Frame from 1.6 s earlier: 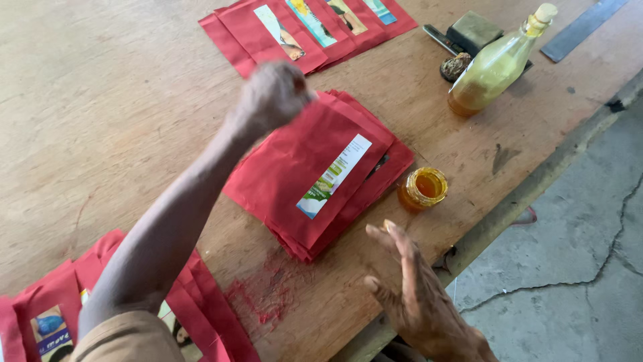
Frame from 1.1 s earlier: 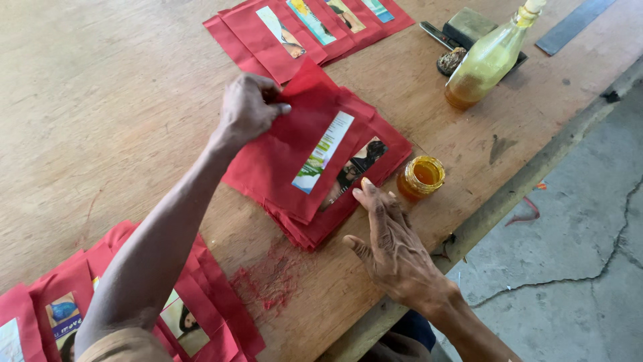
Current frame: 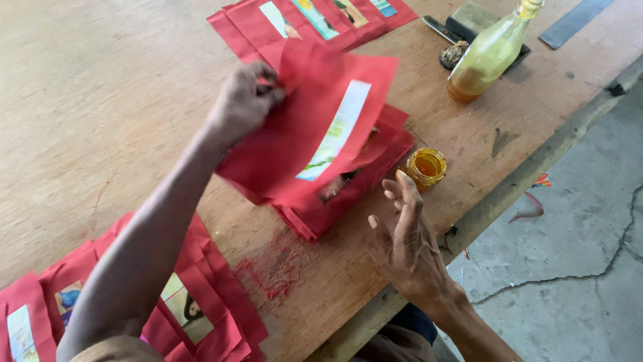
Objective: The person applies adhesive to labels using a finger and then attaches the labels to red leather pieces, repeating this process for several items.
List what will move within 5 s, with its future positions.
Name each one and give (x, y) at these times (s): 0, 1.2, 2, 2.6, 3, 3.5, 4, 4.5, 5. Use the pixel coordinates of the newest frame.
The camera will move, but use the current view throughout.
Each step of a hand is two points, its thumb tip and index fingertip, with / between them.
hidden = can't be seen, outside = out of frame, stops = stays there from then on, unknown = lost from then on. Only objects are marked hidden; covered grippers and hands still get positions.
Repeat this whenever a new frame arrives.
red piece with white and green label: (306, 126) (178, 107) (366, 269) (368, 253) (364, 251) stops
left hand: (285, 92)/(282, 85) (136, 9)/outside (361, 266)/(373, 230) (355, 252)/(370, 213) (348, 248)/(367, 212) (347, 247)/(367, 209) (343, 246)/(365, 208) stops
right hand: (371, 220)/(401, 172) (359, 197)/(370, 154) (447, 203)/(435, 165) (452, 204)/(440, 165) (446, 283)/(465, 204) (419, 297)/(423, 221) (414, 301)/(410, 227) (408, 308)/(405, 232) (374, 351)/(346, 279)

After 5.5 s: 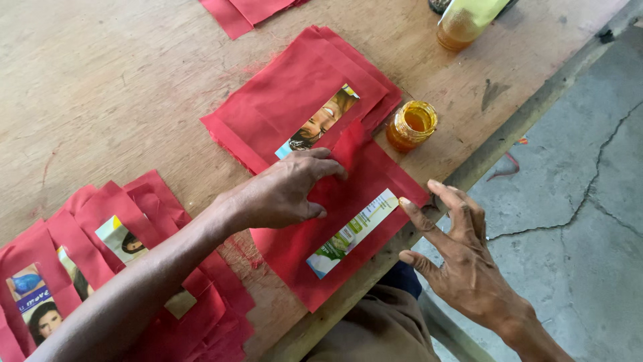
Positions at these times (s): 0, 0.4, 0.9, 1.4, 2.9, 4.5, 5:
red piece with white and green label: (340, 221) (339, 221) (340, 214) (340, 216) (264, 66) (174, 5) (174, 5)
red piece with blue-topped woman label: (32, 297) (32, 297) (32, 297) (32, 297) (32, 297) (32, 297) (158, 283)
left hand: (320, 216)/(344, 176) (322, 218)/(345, 176) (322, 212)/(345, 174) (322, 209)/(344, 181) (202, 45)/outside outside unknown
right hand: (397, 262)/(396, 205) (385, 247)/(377, 200) (336, 290)/(320, 250) (331, 299)/(311, 261) (421, 192)/(435, 142) (287, 244)/(309, 172) (204, 290)/(194, 219)

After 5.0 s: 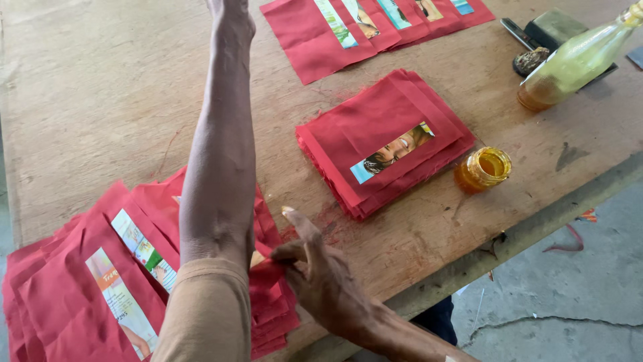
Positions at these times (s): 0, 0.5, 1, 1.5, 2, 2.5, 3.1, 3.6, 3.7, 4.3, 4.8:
red piece with smiling face label: (382, 139) (382, 139) (382, 139) (382, 139) (382, 139) (382, 139) (382, 139) (382, 139) (382, 139) (360, 99) outside
red piece with blue-topped woman label: (259, 251) (243, 255) (302, 266) (252, 226) (88, 134) (136, 171) (183, 257) (185, 276) stops
right hand: (281, 270)/(293, 208) (317, 258)/(335, 205) (369, 250)/(434, 192) (387, 230)/(455, 170) (381, 234)/(405, 186) (372, 248)/(388, 203) (361, 264)/(373, 218) (380, 253)/(401, 206) (385, 250)/(408, 203) (382, 226)/(408, 179) (363, 232)/(384, 180)

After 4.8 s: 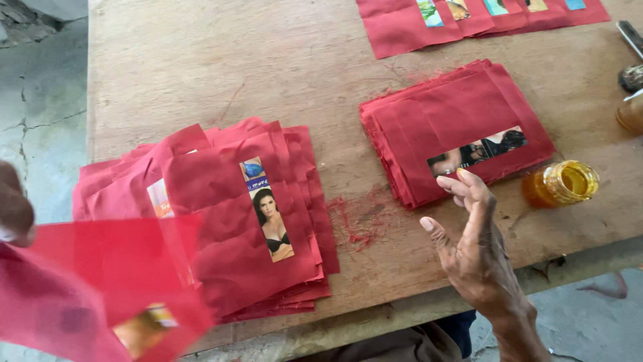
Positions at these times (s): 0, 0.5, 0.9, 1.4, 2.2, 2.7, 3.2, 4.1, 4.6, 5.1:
red piece with smiling face label: (106, 287) (211, 288) (265, 255) (245, 180) stops
red piece with dark photo label: (464, 133) (464, 133) (464, 133) (464, 133) (486, 126) (492, 123) (502, 130) (484, 140) (642, 131) (518, 210)
left hand: (158, 173)/(176, 176) (168, 226)/(176, 226) (245, 171)/(249, 170) (240, 126)/(242, 117) (441, 96)/(429, 90) (448, 93)/(448, 79) (449, 107)/(471, 94) (460, 118)/(483, 109) (446, 96)/(493, 89) (496, 177)/(521, 136)
right hand: (425, 220)/(464, 170) (417, 224)/(451, 171) (415, 227)/(448, 175) (419, 227)/(451, 175) (451, 231)/(484, 180) (451, 225)/(493, 175) (460, 223)/(505, 173) (535, 84)/(550, 50) (515, 74)/(525, 56) (627, 73)/outside

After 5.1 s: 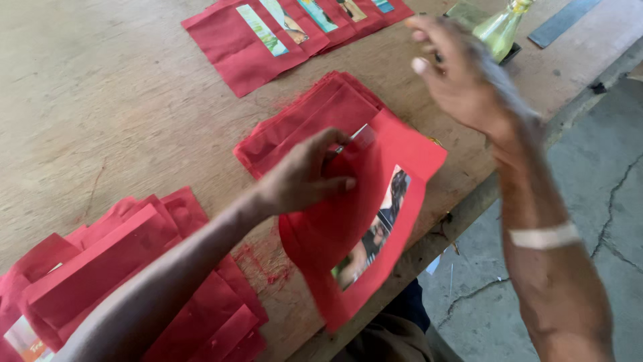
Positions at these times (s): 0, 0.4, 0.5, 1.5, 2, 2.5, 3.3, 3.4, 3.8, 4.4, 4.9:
red piece with dark photo label: (362, 216) (370, 226) (367, 245) (365, 236) (366, 236) (365, 236) (363, 239) (363, 237) (364, 237) (364, 233) (368, 220)
left hand: (355, 182)/(359, 142) (362, 220)/(386, 203) (368, 236)/(393, 220) (349, 235)/(361, 191) (344, 235)/(361, 196) (347, 237)/(359, 196) (344, 239)/(359, 198) (345, 240)/(359, 199) (346, 239)/(361, 198) (348, 240)/(362, 199) (349, 250)/(370, 233)
right hand: (411, 70)/(407, 36) (436, 193)/(435, 138) (432, 191)/(431, 142) (474, 240)/(502, 183) (416, 284)/(416, 213) (395, 315)/(375, 236) (402, 284)/(405, 234) (404, 276)/(406, 226) (397, 261)/(391, 217) (353, 316)/(337, 273) (368, 331)/(356, 292)

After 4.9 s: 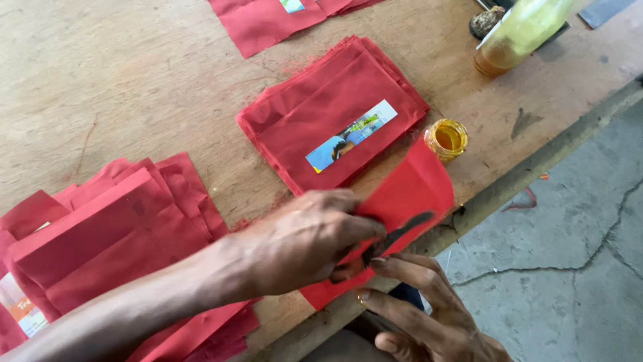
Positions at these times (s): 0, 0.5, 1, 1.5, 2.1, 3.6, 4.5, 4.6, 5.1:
red piece with dark photo label: (392, 221) outside outside outside outside stops
red piece with sky-blue label: (337, 119) (337, 119) (337, 119) (337, 119) (337, 119) (324, 167) (362, 259) (358, 245) (395, 257)
left hand: (363, 249)/(389, 233) outside (242, 24)/outside (251, 24)/outside (338, 84)/(323, 79) (298, 146)/(333, 136) (347, 178)/(368, 121) (354, 186)/(362, 140) (372, 236)/(409, 230)
right hand: (373, 336)/(366, 294) (344, 299)/(339, 269) (348, 279)/(341, 246) (349, 276)/(342, 244) (362, 263)/(358, 237) (416, 187)/(440, 132) (438, 186)/(452, 137) (468, 196)/(474, 148) (471, 184)/(466, 137)

